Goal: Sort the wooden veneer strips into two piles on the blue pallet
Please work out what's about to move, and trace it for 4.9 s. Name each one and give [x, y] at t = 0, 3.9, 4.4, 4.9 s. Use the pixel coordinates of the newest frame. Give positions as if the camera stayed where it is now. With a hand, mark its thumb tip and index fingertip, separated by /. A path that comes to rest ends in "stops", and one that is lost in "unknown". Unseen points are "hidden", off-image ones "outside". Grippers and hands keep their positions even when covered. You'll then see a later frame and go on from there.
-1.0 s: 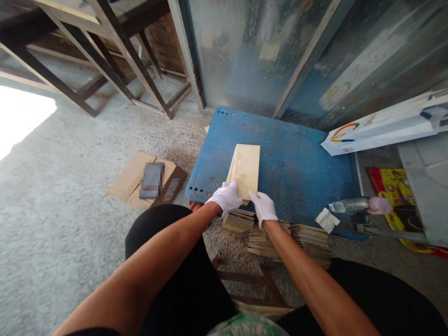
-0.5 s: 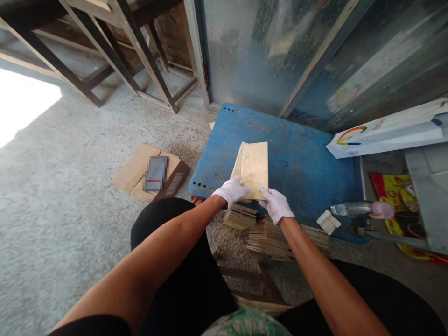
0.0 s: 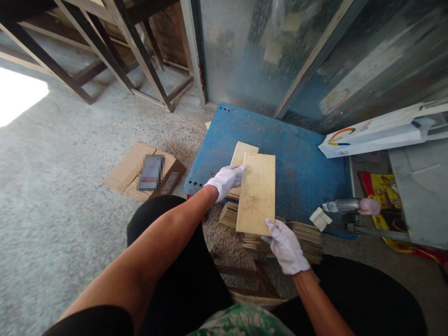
pale wooden veneer strip: [243, 156] [247, 168] [247, 176] [256, 189]
left hand: [246, 167]/[249, 170] [244, 201]/[240, 188] unknown
right hand: [268, 221]/[263, 219] [251, 183]/[254, 189] [257, 193]/[259, 201] [265, 219]/[263, 212]

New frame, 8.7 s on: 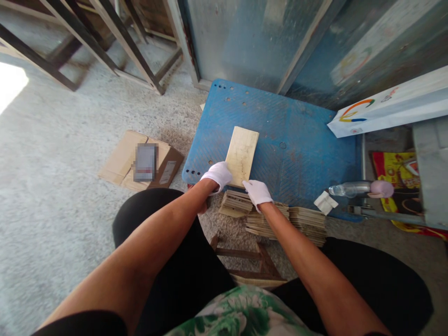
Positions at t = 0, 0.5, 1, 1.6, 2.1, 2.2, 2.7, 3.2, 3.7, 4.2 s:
pale veneer strip with dark veins: [241, 156] [243, 156] [242, 155] [237, 151] [246, 198] [247, 200] [243, 238] [247, 241] [243, 223] [243, 215]
right hand: [244, 182]/[244, 190] [250, 173]/[249, 182] [250, 172]/[252, 181] [244, 174]/[252, 182] [264, 223]/[271, 232] [265, 227]/[273, 236] [253, 255]/[258, 253] [298, 225]/[295, 221] [294, 226]/[296, 225] [289, 226]/[291, 223]

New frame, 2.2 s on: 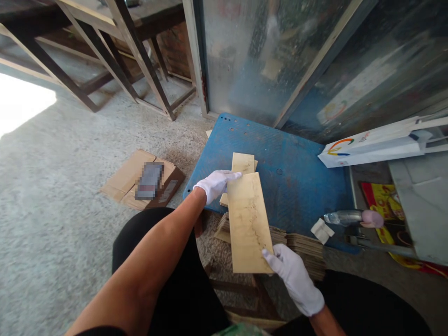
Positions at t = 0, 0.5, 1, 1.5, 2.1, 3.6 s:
pale veneer strip with dark veins: [249, 222] [240, 259] [244, 268] [242, 249] [241, 240] hidden
pale veneer strip with dark veins: [243, 163] [243, 163] [243, 163] [243, 163] [243, 163] [247, 181]
left hand: [242, 175]/[244, 179] [255, 259]/[239, 254] [244, 273]/[242, 269] [238, 253]/[234, 249] [239, 244]/[237, 241] [256, 161]/[236, 150]
right hand: [266, 252]/[273, 262] [252, 285]/[258, 284] [297, 250]/[294, 247] [293, 252]/[296, 252] [289, 252]/[291, 250] [268, 256]/[273, 252]

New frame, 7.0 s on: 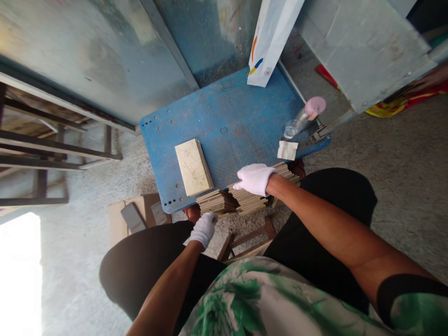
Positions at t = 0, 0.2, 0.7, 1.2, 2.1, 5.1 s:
left hand: [216, 221]/[217, 218] [215, 221]/[216, 217] [214, 219]/[213, 218] [210, 200]/[210, 201] [200, 158]/[169, 156] unknown
right hand: [233, 189]/[244, 182] [233, 190]/[243, 183] [233, 191]/[242, 183] [232, 192]/[242, 184] [231, 199]/[240, 195] [227, 203]/[233, 196]

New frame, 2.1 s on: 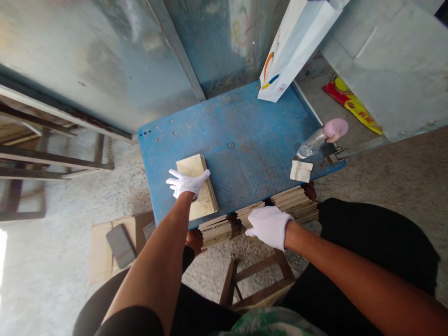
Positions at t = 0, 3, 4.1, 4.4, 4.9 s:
pale wooden veneer strip: [197, 188] hidden [243, 259] hidden hidden
right hand: [247, 233]/[255, 226] [243, 241]/[248, 229] [241, 239]/[246, 227] [240, 233]/[243, 220] [241, 232]/[245, 221]

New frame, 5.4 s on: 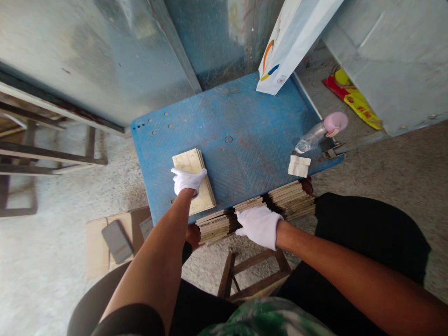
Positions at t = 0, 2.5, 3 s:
pale wooden veneer strip: [193, 182] [210, 252] [230, 252]
left hand: [207, 171]/[173, 169] [190, 258]/[178, 246] [227, 276]/[225, 272]
right hand: [237, 232]/[242, 223] [241, 263]/[243, 254] [238, 242]/[245, 229]

